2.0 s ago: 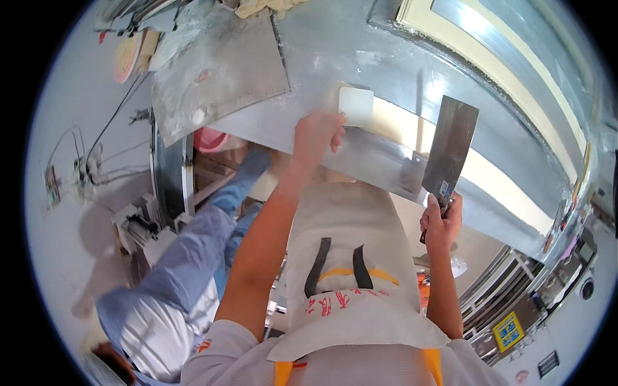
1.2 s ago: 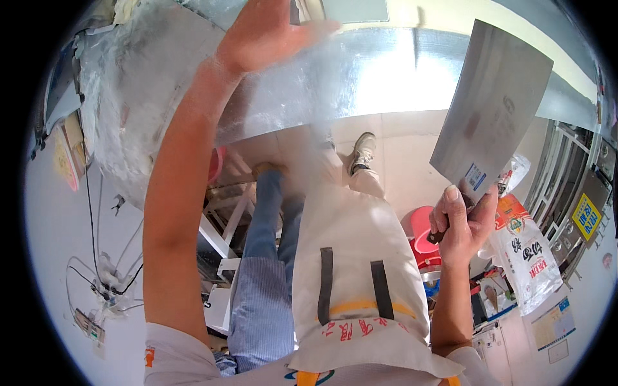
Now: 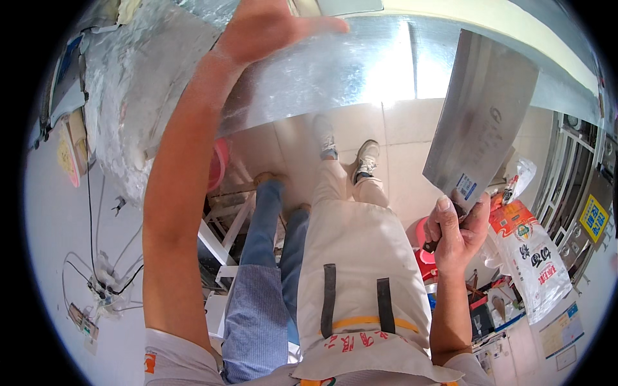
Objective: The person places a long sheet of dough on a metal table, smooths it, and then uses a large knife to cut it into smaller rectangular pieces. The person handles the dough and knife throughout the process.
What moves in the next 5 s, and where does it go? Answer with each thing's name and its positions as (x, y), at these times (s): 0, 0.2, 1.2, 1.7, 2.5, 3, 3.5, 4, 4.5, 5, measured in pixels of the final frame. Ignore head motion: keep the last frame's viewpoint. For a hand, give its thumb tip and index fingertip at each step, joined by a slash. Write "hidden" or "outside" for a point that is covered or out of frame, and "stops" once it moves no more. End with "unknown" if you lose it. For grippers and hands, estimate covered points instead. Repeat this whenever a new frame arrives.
large steel cleaver: (480, 123) (482, 123) (472, 111) (454, 107) (326, 37) (330, 36) (327, 40) (376, 130) outside outside
square metal cutting template: (350, 6) (350, 6) (350, 6) (350, 6) (362, 10) (364, 11) (359, 11) (348, 6) (341, 0) (346, 3)
left hand: (334, 24)/outside outside (329, 26)/outside outside outside (341, 2)/outside (338, 1)/outside (339, 4)/outside (328, 41)/(347, 7) (344, 29)/(351, 10)
right hand: (444, 200)/(456, 192) (446, 201)/(458, 192) (439, 198)/(452, 190) (433, 209)/(442, 195) (335, 118)/(347, 96) (332, 104)/(352, 81) (335, 121)/(359, 80) (385, 218)/(400, 214) (421, 82)/(440, 88) (410, 75)/(426, 76)

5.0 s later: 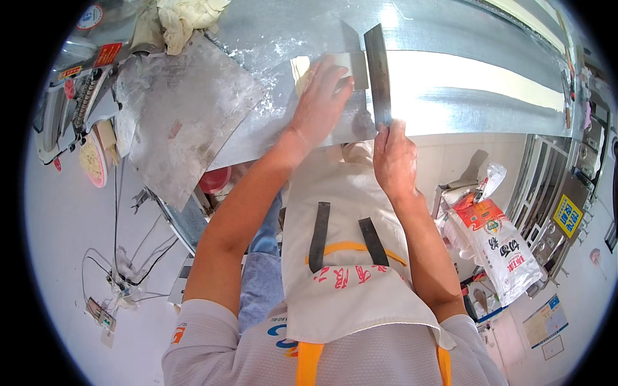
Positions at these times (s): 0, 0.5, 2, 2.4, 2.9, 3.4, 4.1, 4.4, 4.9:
large steel cleaver: (379, 77) (374, 80) (431, 101) (429, 99) (428, 96) (420, 86) (414, 81) (408, 80) (437, 81)
square metal cutting template: (349, 71) (350, 71) (381, 66) (381, 68) (382, 68) (383, 68) (383, 68) (383, 69) (371, 31)
left hand: (347, 95)/(352, 83) (347, 93)/(351, 84) (376, 86)/(377, 44) (376, 86)/(378, 45) (375, 88)/(377, 46) (374, 87)/(378, 53) (373, 86)/(378, 54) (373, 87)/(378, 56) (362, 28)/(357, 22)
right hand: (381, 131)/(390, 130) (377, 141)/(389, 125) (422, 155)/(429, 158) (422, 152)/(430, 158) (421, 149)/(429, 152) (422, 136)/(429, 137) (417, 130)/(424, 129) (410, 138)/(419, 127) (423, 134)/(431, 136)

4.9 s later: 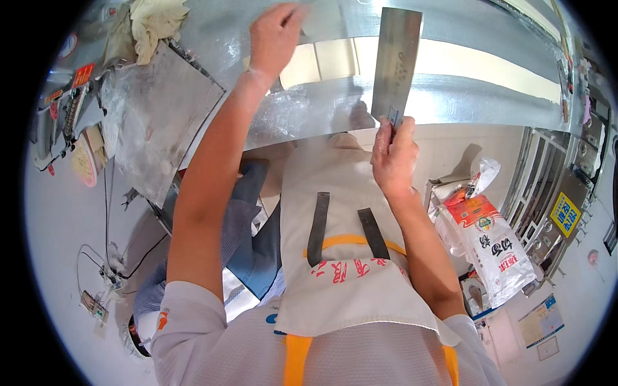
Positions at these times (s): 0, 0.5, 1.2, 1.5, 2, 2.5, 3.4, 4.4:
large steel cleaver: (396, 67) (421, 84) (418, 80) (413, 73) (405, 67) (396, 67) (454, 92) (445, 71)
square metal cutting template: (320, 21) (369, 56) (371, 56) (373, 56) (375, 55) (373, 49) (408, 51) (408, 54)
left hand: (308, 20)/(306, 14) (374, 65)/(369, 26) (371, 77)/(367, 34) (370, 76)/(367, 38) (370, 75)/(368, 38) (367, 60)/(365, 35) (405, 73)/(406, 30) (400, 70)/(404, 34)
right hand: (382, 126)/(391, 128) (406, 140)/(414, 145) (407, 135)/(416, 138) (412, 125)/(421, 129) (407, 121)/(414, 120) (399, 124)/(407, 115) (437, 143)/(445, 149) (444, 118)/(452, 123)

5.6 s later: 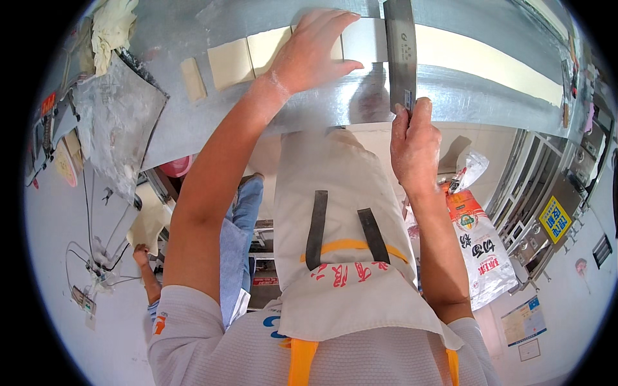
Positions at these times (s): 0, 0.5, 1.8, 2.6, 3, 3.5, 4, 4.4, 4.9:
large steel cleaver: (402, 55) (396, 52) (453, 90) (445, 65) (439, 59) (425, 52) (480, 75) (480, 84) (477, 81)
square metal cutting template: (364, 41) (363, 40) (408, 41) (406, 43) (405, 42) (405, 42) (426, 22) (439, 46) (441, 47)
left hand: (358, 61)/(363, 18) (357, 60)/(362, 18) (399, 64)/(409, 17) (398, 64)/(407, 23) (393, 61)/(405, 22) (397, 61)/(405, 24) (417, 13)/(406, 9) (429, 63)/(439, 21) (428, 65)/(441, 25)
right hand: (400, 112)/(412, 114) (394, 114)/(407, 105) (430, 143)/(438, 149) (440, 113)/(449, 119) (436, 108)/(445, 109) (422, 110)/(432, 108) (455, 126)/(462, 132) (463, 134)/(470, 138) (464, 132)/(470, 136)

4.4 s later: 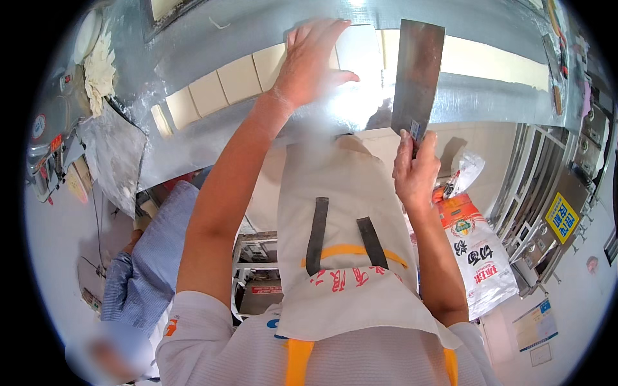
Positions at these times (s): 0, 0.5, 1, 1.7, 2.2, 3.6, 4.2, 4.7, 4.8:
large steel cleaver: (418, 79) (416, 76) (408, 69) (400, 62) (393, 58) (449, 86) (445, 67) (435, 60) (431, 60)
square metal cutting template: (358, 49) (361, 50) (361, 51) (361, 51) (362, 51) (403, 49) stops
left hand: (353, 70)/(349, 24) (355, 72)/(353, 27) (354, 71)/(353, 27) (354, 71)/(355, 28) (353, 71)/(355, 29) (395, 70)/(397, 29) stops
right hand: (404, 139)/(413, 143) (406, 136)/(415, 140) (407, 125)/(417, 129) (403, 115)/(414, 119) (395, 115)/(406, 115) (435, 142)/(442, 146) (442, 118)/(452, 123) (436, 112)/(445, 115) (431, 113)/(440, 114)

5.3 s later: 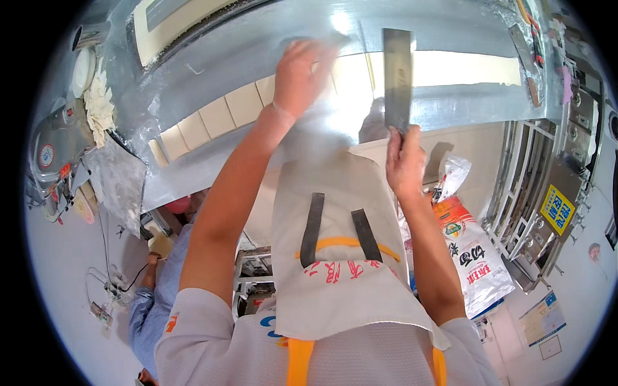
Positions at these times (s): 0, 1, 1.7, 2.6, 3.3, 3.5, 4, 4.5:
large steel cleaver: (398, 82) (433, 99) (423, 80) (410, 74) (455, 100) (452, 100) (451, 92) (447, 79)
square metal cutting template: (326, 41) (386, 70) (386, 71) (387, 69) (418, 64) stops
left hand: (336, 56)/(331, 44) (381, 89)/(382, 51) (381, 90)/(383, 56) (379, 82)/(381, 56) (416, 73)/(417, 41) (413, 84)/(418, 47) (412, 85)/(417, 49) (409, 85)/(414, 50)
right hand: (394, 134)/(404, 138) (425, 149)/(432, 151) (425, 122)/(435, 125) (412, 125)/(421, 122) (444, 145)/(448, 151) (441, 146)/(446, 150) (444, 138)/(450, 140) (449, 121)/(457, 123)

